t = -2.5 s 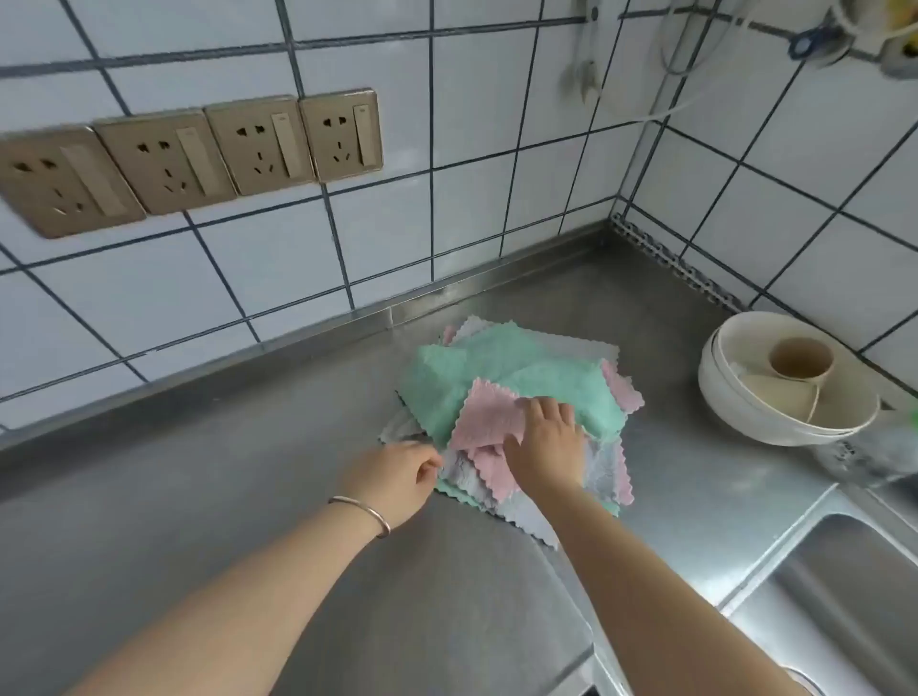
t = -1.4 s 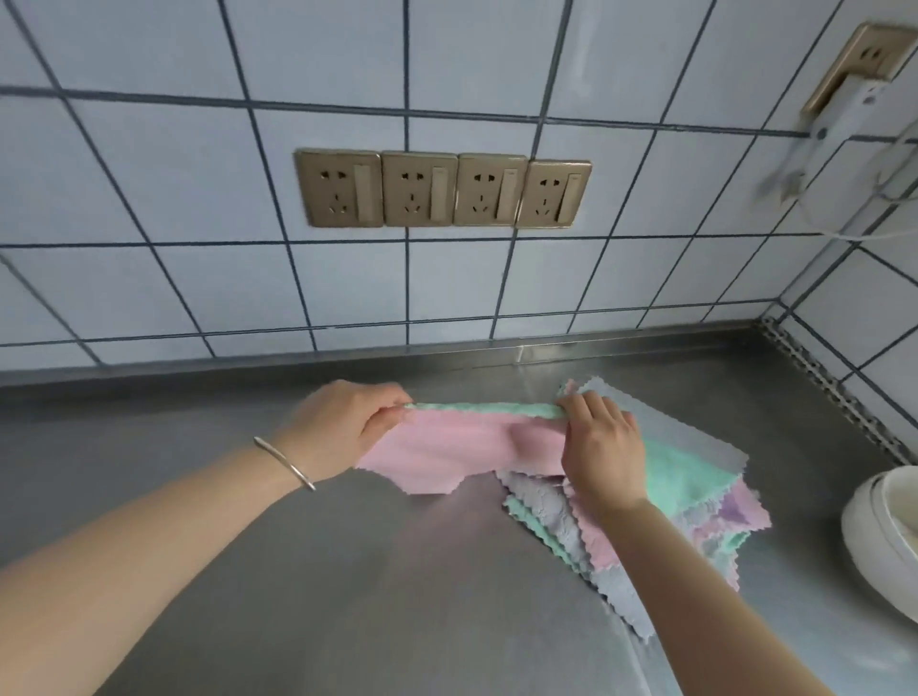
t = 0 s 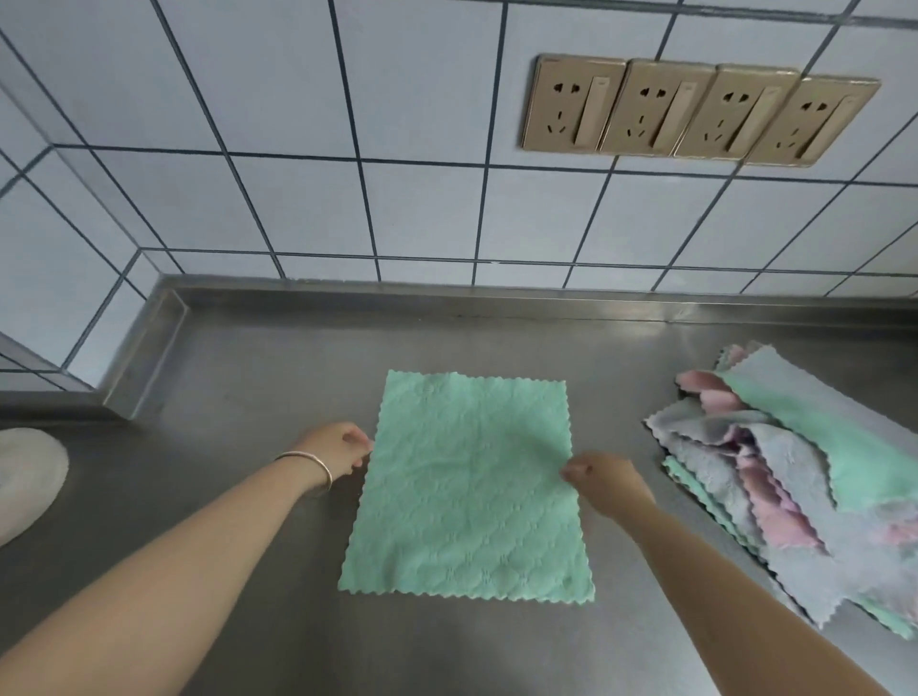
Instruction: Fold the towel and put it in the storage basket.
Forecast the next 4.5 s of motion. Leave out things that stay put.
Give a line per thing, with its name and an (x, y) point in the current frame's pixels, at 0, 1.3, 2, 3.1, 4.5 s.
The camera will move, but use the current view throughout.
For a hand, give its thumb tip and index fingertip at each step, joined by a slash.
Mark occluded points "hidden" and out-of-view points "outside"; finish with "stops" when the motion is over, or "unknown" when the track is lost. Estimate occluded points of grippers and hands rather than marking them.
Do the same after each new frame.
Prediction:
green and pink towel: (470, 485) (471, 477) (472, 470) (500, 506) (501, 503)
left hand: (371, 442)/(369, 451) (409, 532)/(380, 468) (373, 537)/(400, 521) (414, 446)/(408, 448) (516, 526)/(498, 479)
right hand: (564, 470)/(563, 470) (548, 528)/(574, 512) (577, 561)/(548, 535) (599, 489)/(602, 492) (592, 555)/(611, 549)

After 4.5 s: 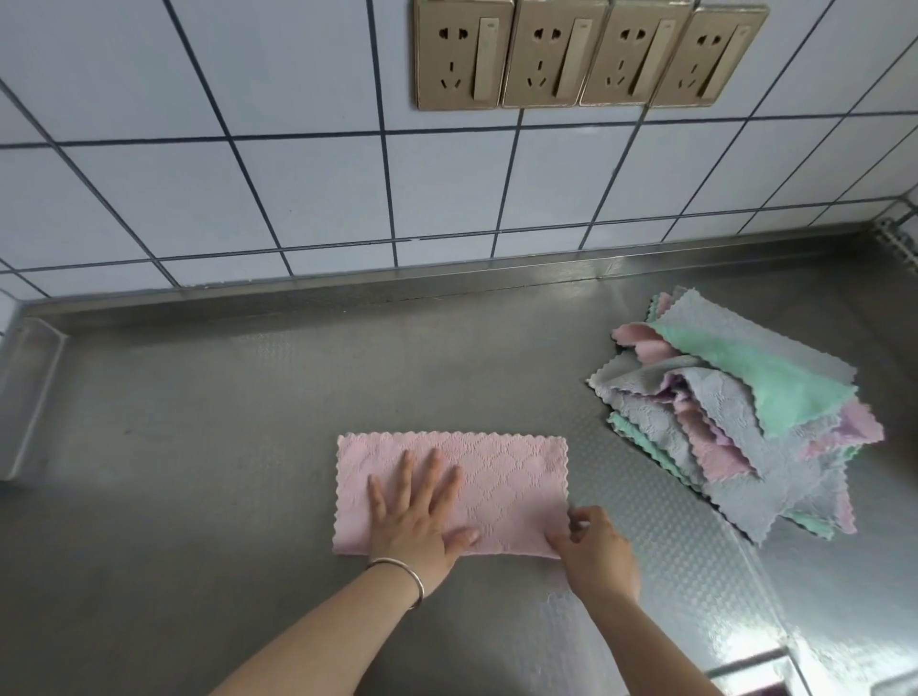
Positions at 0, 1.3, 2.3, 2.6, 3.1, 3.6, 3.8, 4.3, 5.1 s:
green and pink towel: (456, 492) (401, 477) (403, 487) (401, 490) (403, 502) (465, 512) (501, 527) outside hidden
left hand: (474, 514)/(450, 467) (352, 454)/(358, 458) (402, 505)/(386, 465) (398, 503)/(382, 460) (358, 495)/(346, 501) (451, 488)/(439, 500) (482, 510)/(484, 510) outside unknown
right hand: (552, 527)/(570, 516) (425, 568)/(410, 481) (417, 497)/(420, 450) (413, 501)/(418, 455) (430, 495)/(432, 503) (495, 484)/(472, 480) (543, 503)/(512, 497) outside unknown

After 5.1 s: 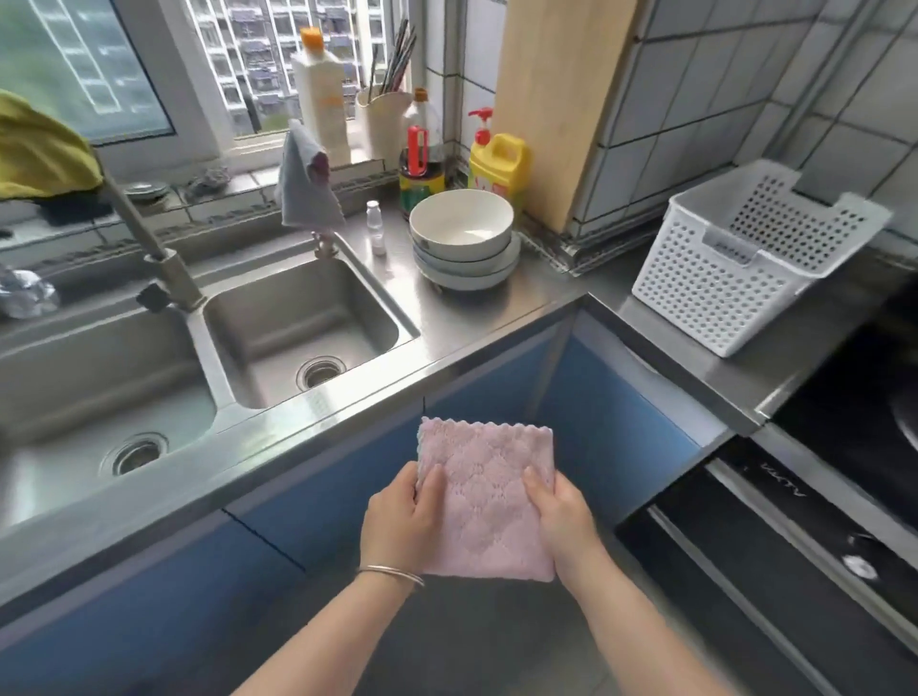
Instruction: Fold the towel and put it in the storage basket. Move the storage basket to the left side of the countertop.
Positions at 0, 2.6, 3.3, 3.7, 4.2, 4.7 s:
green and pink towel: (485, 498) hidden (771, 240) (780, 240) stops
white perforated storage basket: (753, 261) (753, 261) (753, 261) (753, 261) (727, 271) (725, 272)

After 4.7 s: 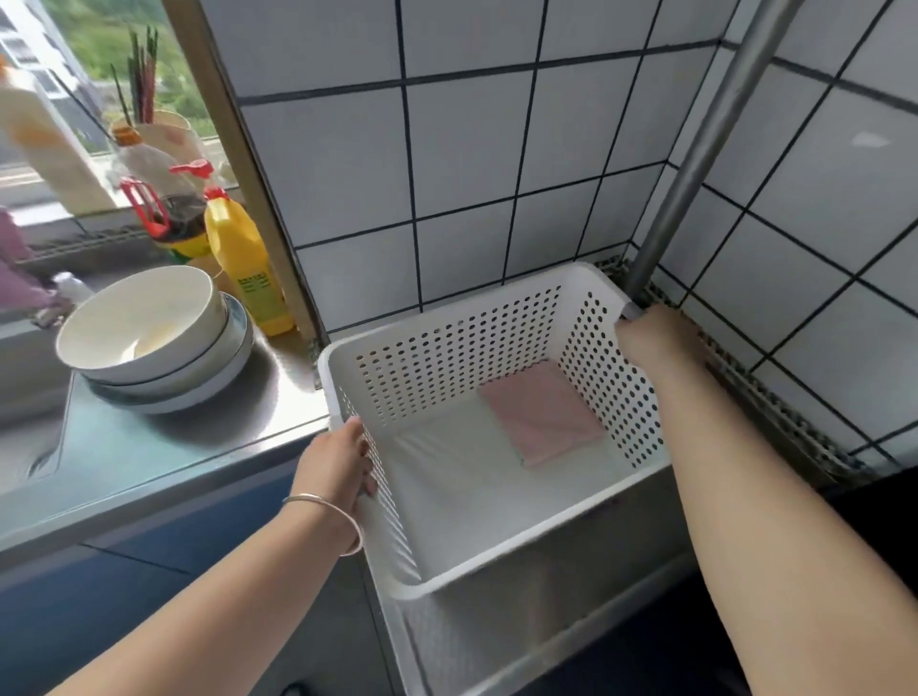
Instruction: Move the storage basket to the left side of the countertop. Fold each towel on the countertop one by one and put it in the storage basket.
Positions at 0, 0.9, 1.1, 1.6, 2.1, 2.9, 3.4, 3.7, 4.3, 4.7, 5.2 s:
white perforated storage basket: (495, 431) outside outside hidden hidden hidden hidden hidden hidden hidden hidden
left hand: (361, 422)/(364, 444) outside unknown
right hand: (626, 322)/(639, 326) outside/(11, 546) outside unknown

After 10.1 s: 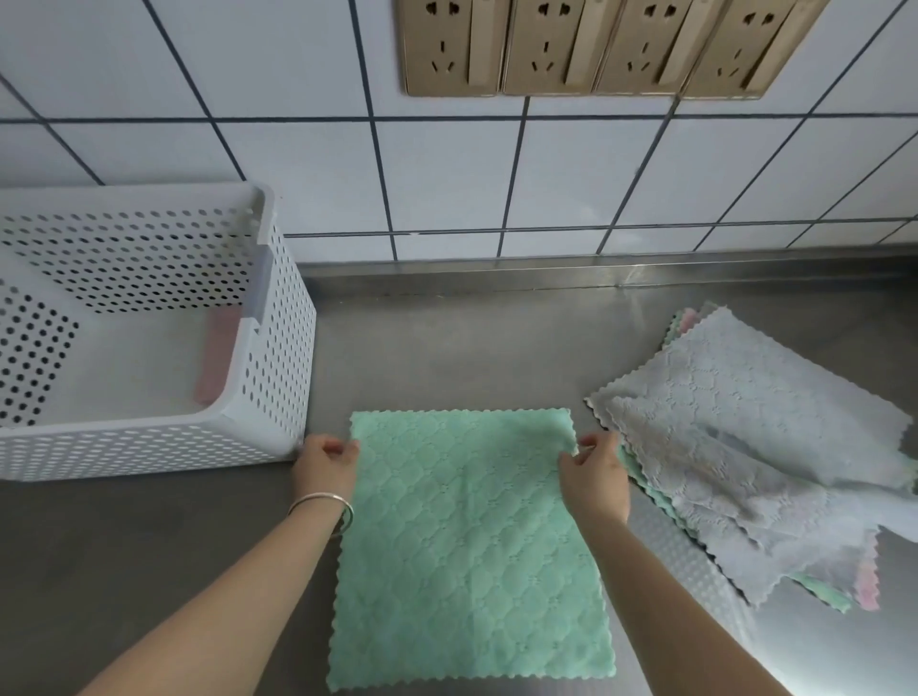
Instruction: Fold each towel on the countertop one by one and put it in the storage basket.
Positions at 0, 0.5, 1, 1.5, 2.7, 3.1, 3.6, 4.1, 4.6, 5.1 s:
green and pink towel: (468, 540) (468, 544) (466, 541) (473, 554) (476, 495) (474, 492) (474, 492) (468, 492) (430, 493) (408, 498)
left hand: (352, 441)/(346, 451) (441, 655)/(441, 619) (374, 677)/(404, 652) (350, 651)/(335, 666) (369, 453)/(362, 445) (373, 445)/(366, 445) (466, 495)/(463, 461) (498, 527)/(481, 475) (435, 448)/(438, 474) (368, 461)/(370, 465)
right hand: (571, 456)/(580, 445) outside/(493, 659) (567, 656)/(545, 641) (598, 627)/(612, 642) (569, 454)/(570, 457) (568, 452)/(577, 469) (584, 470)/(606, 471) (582, 512)/(579, 511) (441, 535)/(432, 524) (432, 603)/(417, 512)

